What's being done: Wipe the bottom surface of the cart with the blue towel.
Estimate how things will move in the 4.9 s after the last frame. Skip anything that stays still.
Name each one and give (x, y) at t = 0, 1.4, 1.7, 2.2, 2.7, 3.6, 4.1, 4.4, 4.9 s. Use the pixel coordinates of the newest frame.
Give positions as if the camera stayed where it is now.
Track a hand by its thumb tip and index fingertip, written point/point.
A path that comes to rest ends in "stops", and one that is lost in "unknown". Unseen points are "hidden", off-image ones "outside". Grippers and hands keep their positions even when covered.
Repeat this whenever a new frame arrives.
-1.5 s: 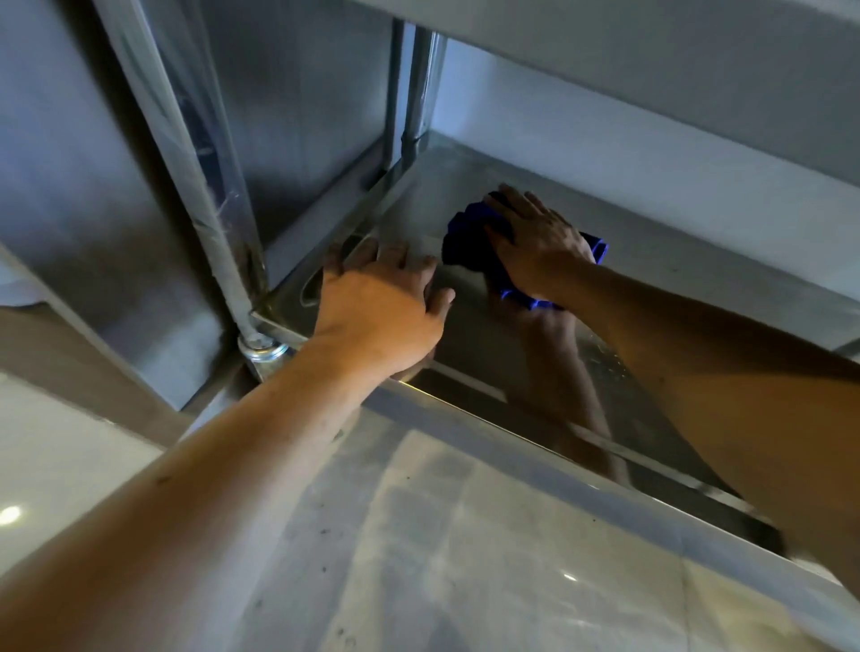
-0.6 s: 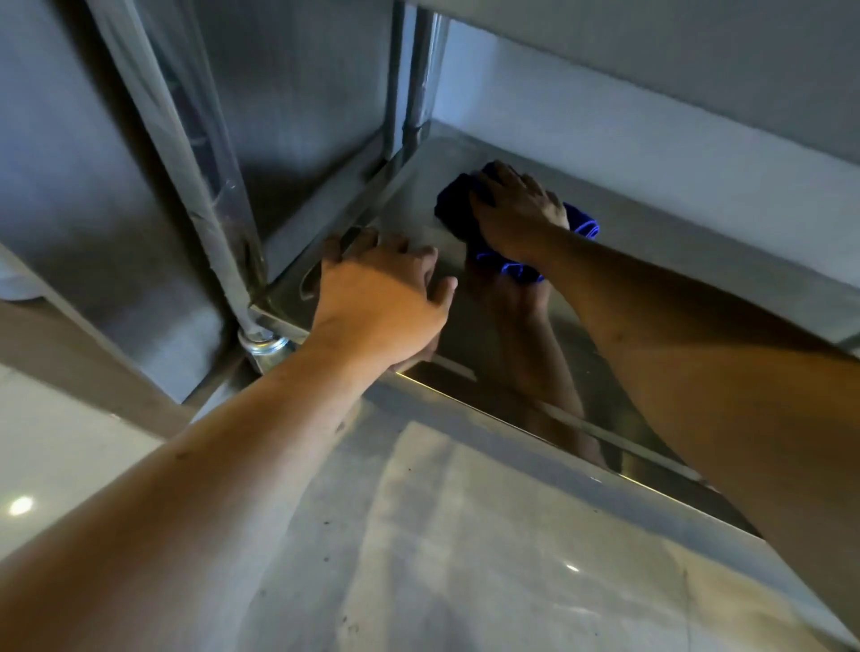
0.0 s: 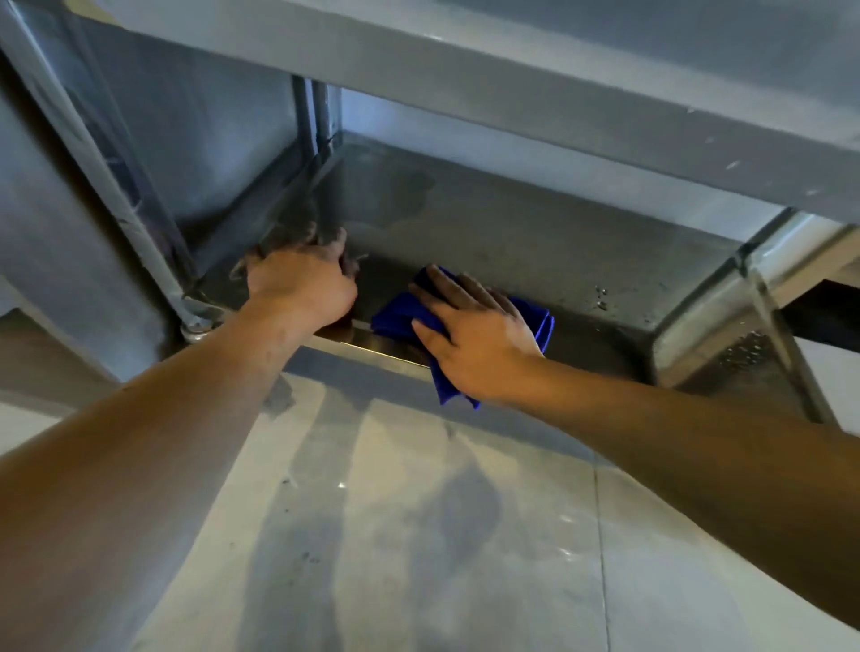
blue microfiber towel: (460, 329) (527, 218) (532, 280) (583, 379) (618, 299) (640, 334) (724, 427) (740, 361) (714, 272)
left hand: (352, 262)/(342, 228) (463, 293)/(442, 304) (462, 274)/(443, 286) (506, 285)/(450, 278) (567, 277)/(542, 265) (562, 305)/(552, 323) (627, 327)/(600, 317) (669, 344)/(660, 337) (681, 336)/(656, 342)
right hand: (417, 319)/(411, 279) (500, 196)/(503, 185) (499, 259)/(496, 232) (543, 368)/(526, 321) (582, 278)/(582, 249) (596, 313)/(593, 278) (684, 406)/(673, 361) (696, 331)/(705, 304) (693, 250)/(702, 241)

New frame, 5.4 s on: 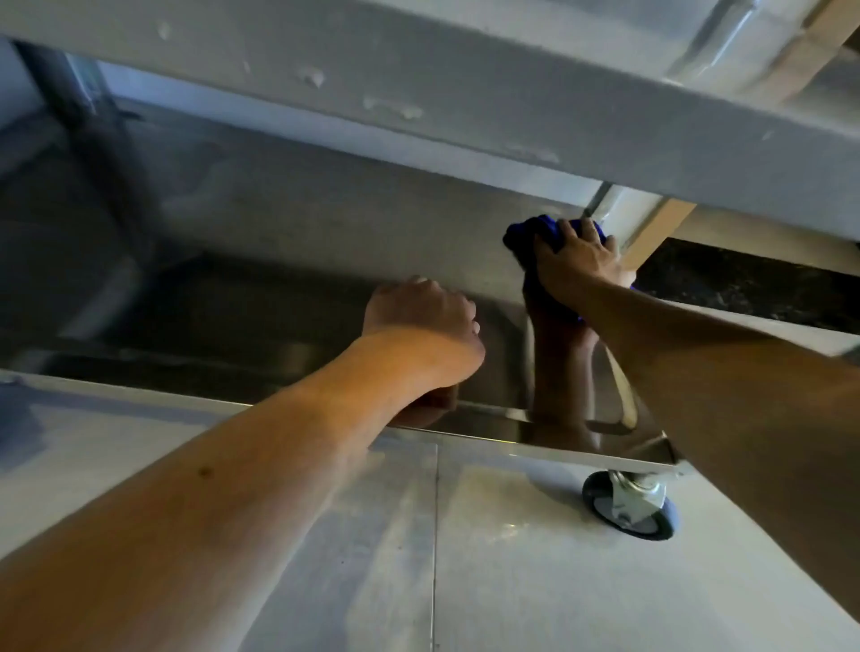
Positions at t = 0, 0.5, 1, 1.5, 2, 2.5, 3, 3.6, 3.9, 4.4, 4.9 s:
blue microfiber towel: (562, 258) (575, 386) (474, 381) (446, 233) (118, 280) (202, 364) (274, 419) outside (47, 29) (548, 159) outside
left hand: (475, 319)/(460, 316) (476, 322)/(456, 317) (381, 270)/(375, 246) (144, 264)/(143, 228) outside outside (68, 159)/(84, 171) outside (19, 142)/(34, 171) (311, 182)/(305, 194) (479, 231)/(450, 222)
right hand: (539, 238)/(554, 224) (530, 362)/(552, 319) (413, 368)/(425, 314) (390, 211)/(413, 200) outside/(1, 236) (187, 431)/(81, 338) (245, 383)/(234, 368) unknown

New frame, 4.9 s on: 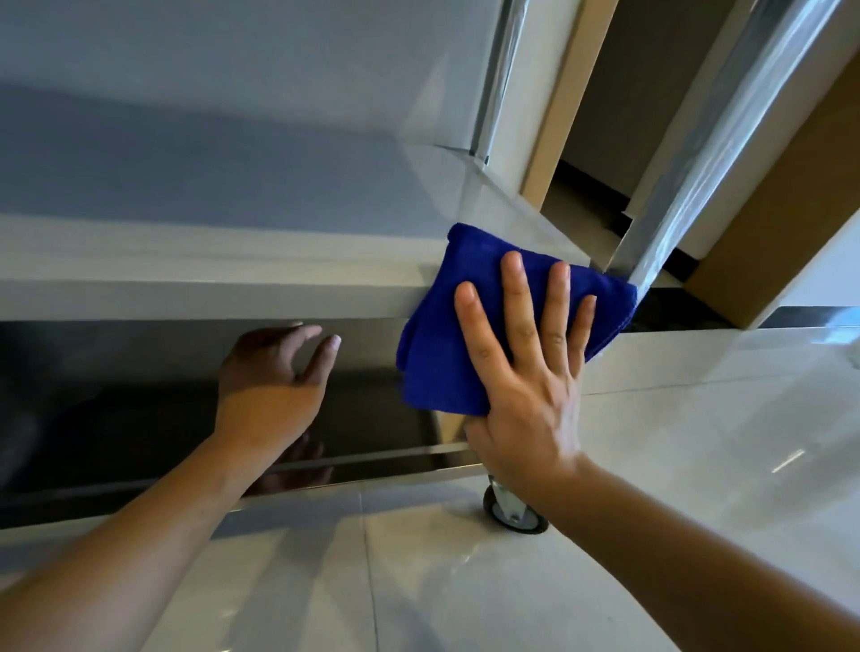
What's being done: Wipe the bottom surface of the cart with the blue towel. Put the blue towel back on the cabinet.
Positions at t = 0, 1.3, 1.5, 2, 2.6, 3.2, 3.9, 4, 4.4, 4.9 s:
blue microfiber towel: (504, 319) outside hidden hidden hidden hidden hidden hidden hidden hidden
left hand: (334, 337)/(322, 329) outside outside unknown
right hand: (443, 359)/(484, 275) outside unknown

